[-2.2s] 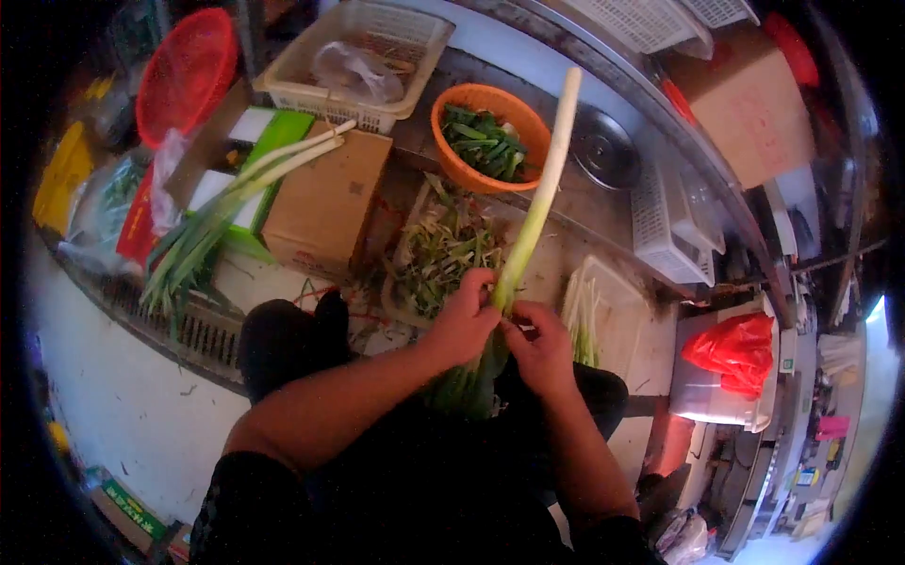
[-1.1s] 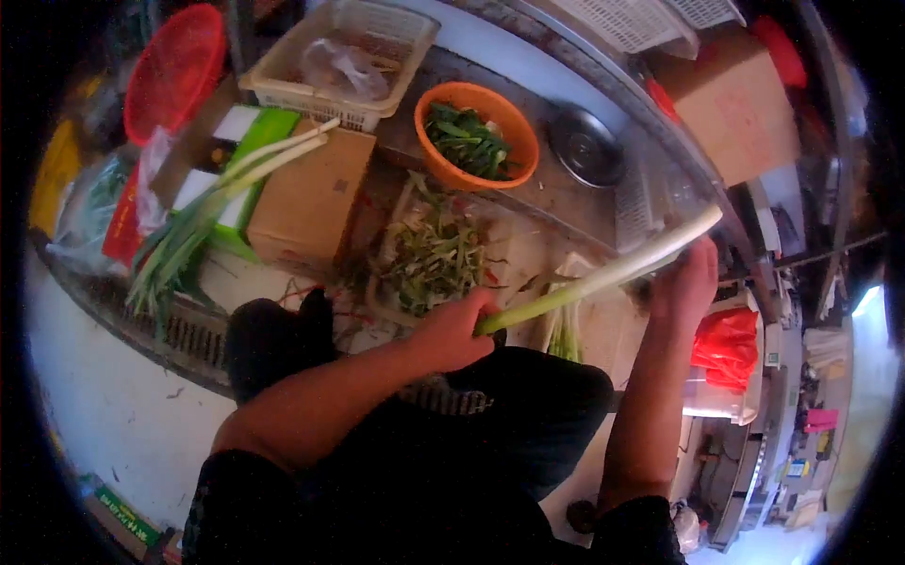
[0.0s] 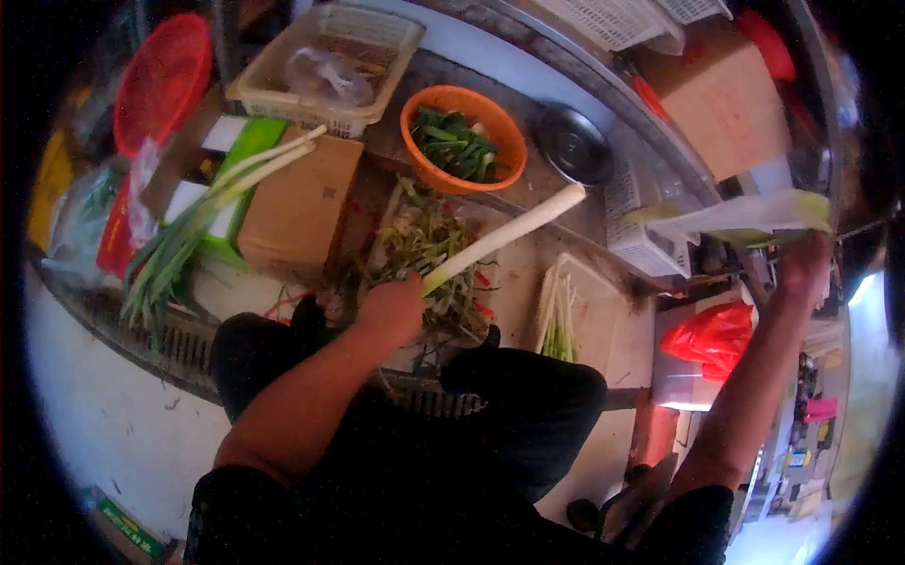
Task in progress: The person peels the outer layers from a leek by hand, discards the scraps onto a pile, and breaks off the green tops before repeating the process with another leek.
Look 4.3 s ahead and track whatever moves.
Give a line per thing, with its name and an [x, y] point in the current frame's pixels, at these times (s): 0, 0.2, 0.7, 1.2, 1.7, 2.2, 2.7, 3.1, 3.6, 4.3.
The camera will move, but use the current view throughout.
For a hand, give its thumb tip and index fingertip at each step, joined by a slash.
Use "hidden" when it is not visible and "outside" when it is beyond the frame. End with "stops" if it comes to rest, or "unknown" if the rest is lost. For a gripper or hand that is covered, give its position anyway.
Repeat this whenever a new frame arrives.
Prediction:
leek with long white stalk: [495, 242] [501, 233] [524, 257] [522, 261] [516, 259] [524, 284] stops
long pale outer leek layer with green tip: [756, 215] [625, 195] [421, 258] [421, 258] [421, 258] [421, 258] hidden hidden hidden hidden
left hand: [411, 303]/[409, 286] [420, 301]/[418, 286] [452, 325]/[435, 306] [453, 332]/[437, 310] [445, 331]/[436, 311] [450, 347]/[447, 333] [455, 354]/[447, 337] [457, 354]/[454, 344] [460, 369]/[459, 362] [457, 357]/[454, 344]
right hand: [815, 226]/[809, 209] [694, 216]/[678, 203] [588, 215]/[586, 224] [599, 229]/[586, 240] [608, 234]/[605, 218] [585, 239]/[582, 236] [571, 247]/[576, 239] [608, 230]/[591, 229] [605, 230]/[589, 233] [582, 245]/[574, 251]

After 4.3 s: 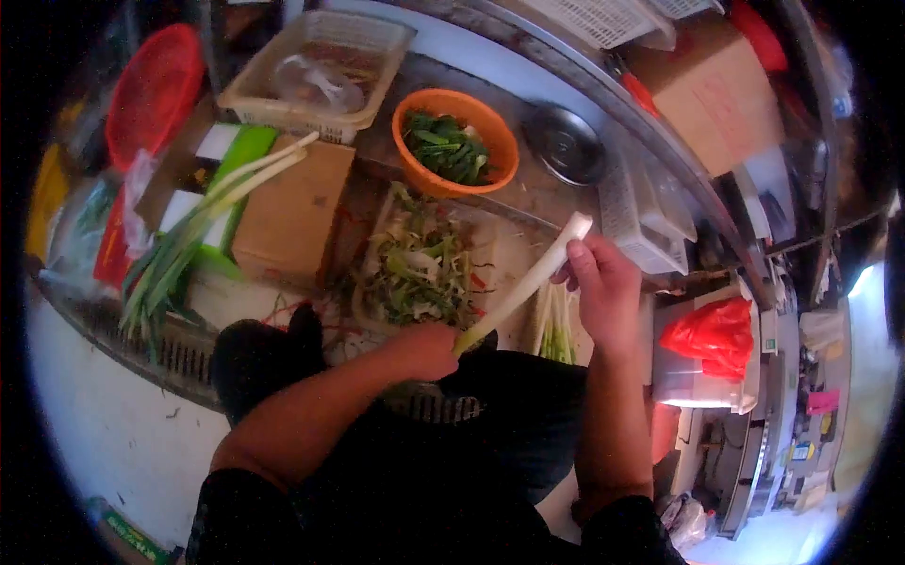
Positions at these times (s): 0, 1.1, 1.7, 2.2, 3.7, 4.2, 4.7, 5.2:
leek with long white stalk: [520, 291] [514, 255] [533, 269] [528, 257] [523, 250] stops
left hand: [451, 360]/[449, 348] [455, 342]/[448, 322] [472, 347]/[455, 323] [468, 345]/[460, 319] [467, 348]/[466, 343] [468, 353]/[470, 350] [470, 358]/[468, 354] [464, 345]/[457, 320]
right hand: [573, 245]/[565, 251] [557, 276]/[559, 260] [500, 289]/[503, 287] [522, 286]/[510, 288] [503, 299]/[505, 298] stops

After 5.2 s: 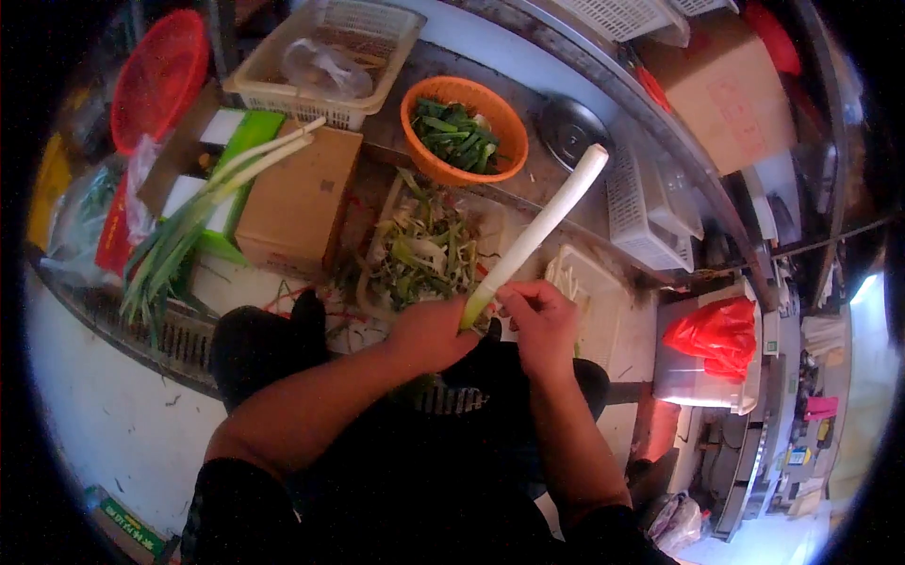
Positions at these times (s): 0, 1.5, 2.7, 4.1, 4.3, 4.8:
leek with long white stalk: [530, 240] [496, 216] [403, 168] [421, 170] [432, 170] [379, 162]
single dark green leek leaf: hidden hidden [426, 335] [413, 338] [419, 348] [407, 344]
bunch of green leek tops: hidden hidden [419, 354] [412, 361] [410, 366] [402, 335]
left hand: [470, 337]/[463, 311] [454, 275]/[463, 302] [439, 230]/[437, 233] [434, 221]/[431, 229] [447, 232]/[435, 229] [388, 175]/[400, 202]
right hand: [506, 292]/[507, 291] [626, 288]/[619, 293] [434, 302]/[437, 289] [427, 307]/[445, 304] [425, 308]/[436, 302] [408, 360]/[416, 354]

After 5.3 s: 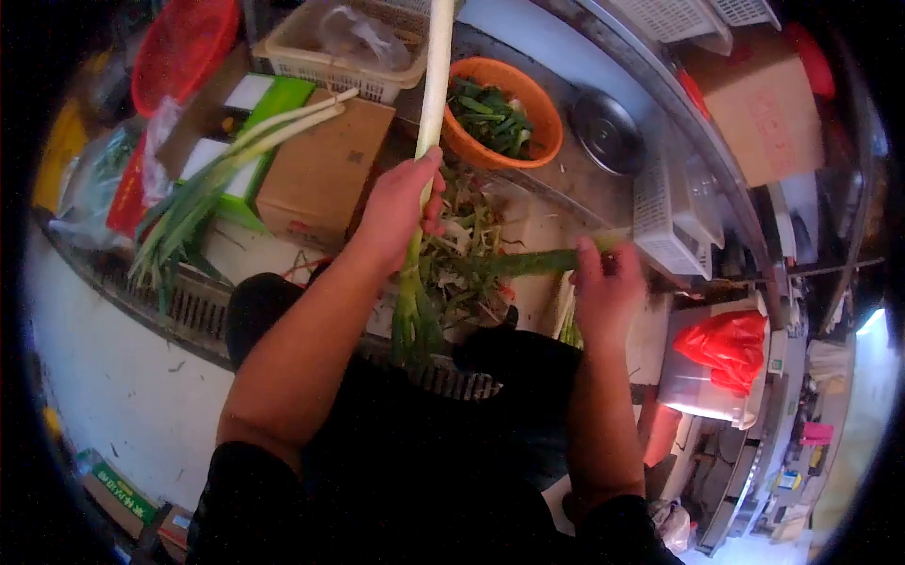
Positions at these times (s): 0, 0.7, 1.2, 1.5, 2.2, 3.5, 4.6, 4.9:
leek with long white stalk: [428, 138] [538, 194] [598, 287] [531, 176] [585, 244] [438, 130] [430, 141] [430, 144]
single dark green leek leaf: [537, 263] [558, 261] [548, 280] [528, 271] [575, 286] [489, 121] hidden hidden
bunch of green leek tops: [413, 328] [425, 347] [433, 351] [438, 353] hidden [464, 314] [432, 340] [430, 342]
left hand: [432, 152]/[437, 185] [518, 281]/[517, 258] [503, 325]/[500, 303] [508, 286]/[509, 247] [522, 318]/[515, 305] [444, 137]/[464, 156] [449, 154]/[458, 163] [449, 158]/[454, 166]
right hand: [583, 243]/[590, 258] [619, 230]/[596, 226] [547, 270]/[544, 259] [518, 271]/[518, 269] [601, 265]/[567, 262] [448, 270]/[451, 238] [461, 291]/[462, 275] [465, 291]/[457, 276]

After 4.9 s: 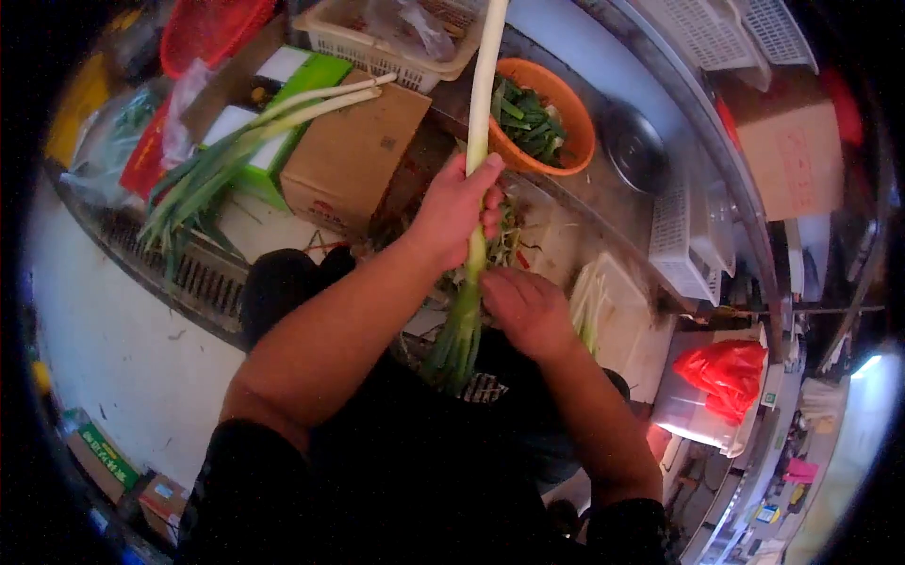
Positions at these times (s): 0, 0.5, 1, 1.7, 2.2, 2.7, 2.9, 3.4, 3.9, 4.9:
leek with long white stalk: [478, 141] [480, 143] [498, 143] [472, 146] [450, 125] [430, 122] [445, 125] [490, 128] [530, 132] [532, 90]
small thin strip of leek skin: hidden hidden [502, 272] [485, 275] [524, 239] hidden hidden hidden hidden hidden
bunch of green leek tops: [455, 343] [458, 346] [464, 350] [466, 362] [455, 340] [466, 310] [480, 318] [480, 320] [447, 308] [427, 297]
left hand: [496, 159]/[499, 167] [497, 158]/[503, 167] [513, 167]/[507, 195] [484, 154]/[480, 193] [463, 127]/[458, 164] [425, 103]/[449, 115] [458, 113]/[462, 118] [518, 189]/[519, 191] [530, 201]/[524, 207] [523, 187]/[514, 185]
right hand: [493, 295]/[488, 278] [488, 287]/[495, 269] [510, 263]/[512, 255] [496, 265]/[491, 268] [534, 246]/[525, 241] [489, 272]/[495, 249] [473, 283]/[490, 253] [491, 272]/[489, 252] [498, 305]/[503, 290] [487, 292]/[492, 269]

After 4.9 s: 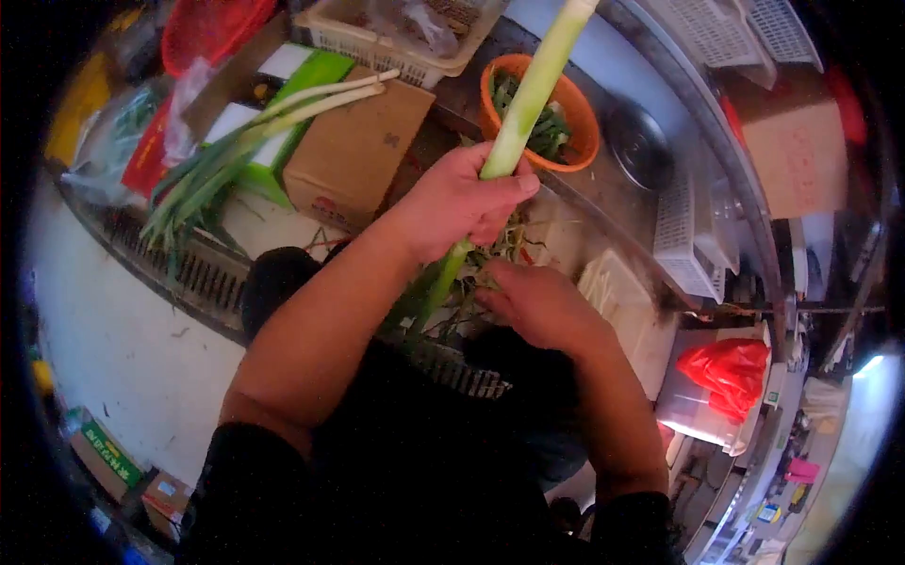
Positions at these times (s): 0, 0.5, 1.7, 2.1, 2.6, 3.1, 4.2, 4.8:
leek with long white stalk: [537, 85] [431, 77] [661, 166] [785, 281] [630, 377] hidden hidden hidden
bunch of green leek tops: [431, 294] [465, 334] [576, 304] [682, 344] [607, 470] [680, 337] [534, 294] [537, 301]
left hand: [528, 182]/[519, 181] [457, 122]/[474, 144] [565, 271]/[550, 259] [525, 300]/[527, 267] [498, 325]/[498, 298] [519, 313]/[521, 282] [559, 290]/[553, 300] [557, 310]/[550, 318]
right hand: [492, 289]/[497, 265] [449, 306]/[443, 290] [577, 260]/[587, 244] [708, 307]/[716, 303] [618, 410]/[622, 410] [688, 294]/[699, 288] [569, 259]/[568, 252] [559, 281]/[568, 285]

